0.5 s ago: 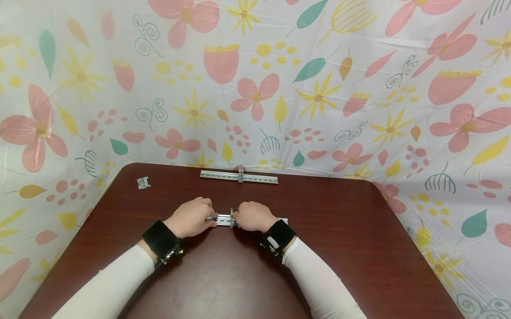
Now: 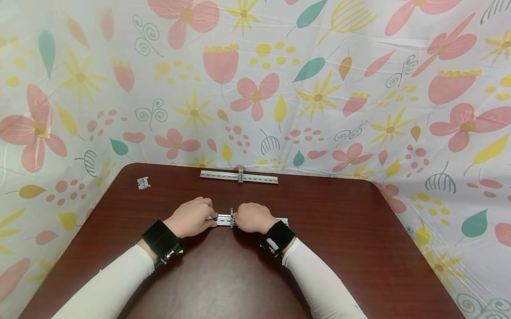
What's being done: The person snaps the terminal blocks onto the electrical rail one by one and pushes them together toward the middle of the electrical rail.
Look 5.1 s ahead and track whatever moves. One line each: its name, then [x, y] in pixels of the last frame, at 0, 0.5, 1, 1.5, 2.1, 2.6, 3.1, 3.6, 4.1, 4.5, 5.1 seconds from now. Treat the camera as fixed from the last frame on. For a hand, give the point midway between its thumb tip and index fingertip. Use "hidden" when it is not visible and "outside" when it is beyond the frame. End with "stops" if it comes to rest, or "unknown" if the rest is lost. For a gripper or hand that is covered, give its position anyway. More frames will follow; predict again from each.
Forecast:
left hand: [224, 223] [223, 224] [223, 225] [223, 225] [224, 224] [223, 223] [206, 198] [178, 181] [160, 181] [155, 182] [156, 186]

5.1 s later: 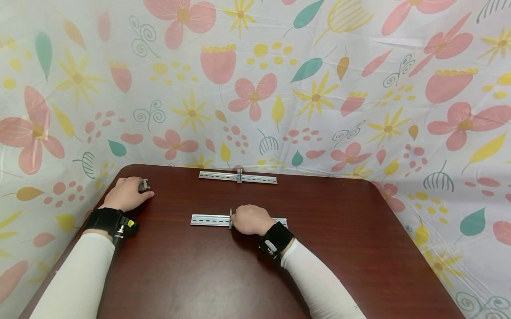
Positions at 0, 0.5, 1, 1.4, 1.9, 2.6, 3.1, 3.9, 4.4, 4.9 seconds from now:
gray terminal block: [144, 185] [145, 186] [146, 187] [148, 188] [159, 188] [179, 187] [192, 189] [213, 196] [217, 198] [218, 198]
left hand: [154, 187] [154, 191] [154, 192] [156, 192] [167, 189] [188, 190] [202, 191] [222, 197] [227, 199] [227, 202]
right hand: [244, 223] [244, 223] [244, 224] [244, 223] [244, 222] [245, 222] [246, 214] [234, 204] stops

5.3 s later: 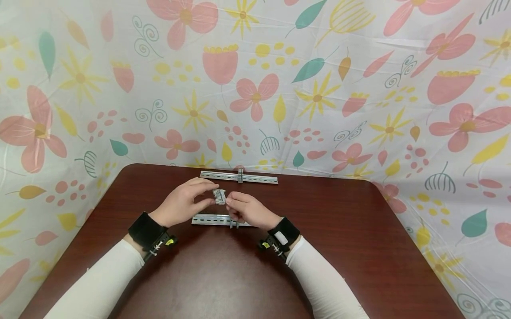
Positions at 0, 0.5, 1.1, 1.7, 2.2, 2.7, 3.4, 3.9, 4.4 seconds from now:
gray terminal block: [220, 197] [221, 197] [221, 201] [220, 205] [221, 210] [227, 205] [245, 199] [245, 204] [244, 210]
left hand: [225, 195] [223, 197] [224, 199] [227, 201] [228, 206] [226, 206] [224, 224] stops
right hand: [236, 205] [237, 205] [240, 199] [232, 209] [234, 217] [243, 210] [256, 209] [257, 214] [255, 219]

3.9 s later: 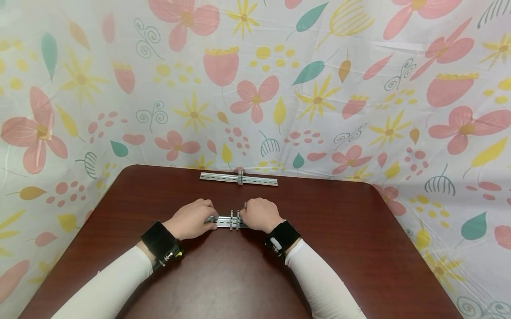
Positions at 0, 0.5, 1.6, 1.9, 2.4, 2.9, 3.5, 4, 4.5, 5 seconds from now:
gray terminal block: [245, 206] [244, 212] hidden hidden [244, 216] [245, 219] [245, 220] [241, 220] stops
left hand: [224, 225] [225, 225] [225, 225] [225, 225] [225, 225] [227, 225] [235, 230] [238, 229] [240, 229] [231, 224]
right hand: [257, 216] [255, 220] [254, 228] [253, 228] [254, 229] [259, 227] [259, 222] [253, 223] [252, 223] [259, 222]

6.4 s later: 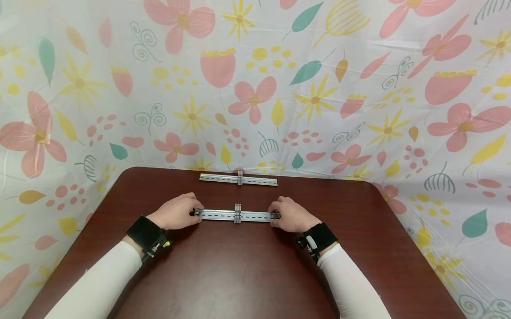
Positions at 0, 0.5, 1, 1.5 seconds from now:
slotted metal rail: [238, 216] [238, 206] [240, 196] [239, 192]
gray terminal block: [236, 214] [236, 204] [238, 193] [237, 189]
gray terminal block: [238, 214] [238, 204] [240, 193] [239, 189]
gray terminal block: [240, 214] [240, 204] [242, 193] [241, 189]
left hand: [210, 216] [212, 204] [214, 195] [215, 190]
right hand: [278, 219] [277, 211] [277, 200] [276, 195]

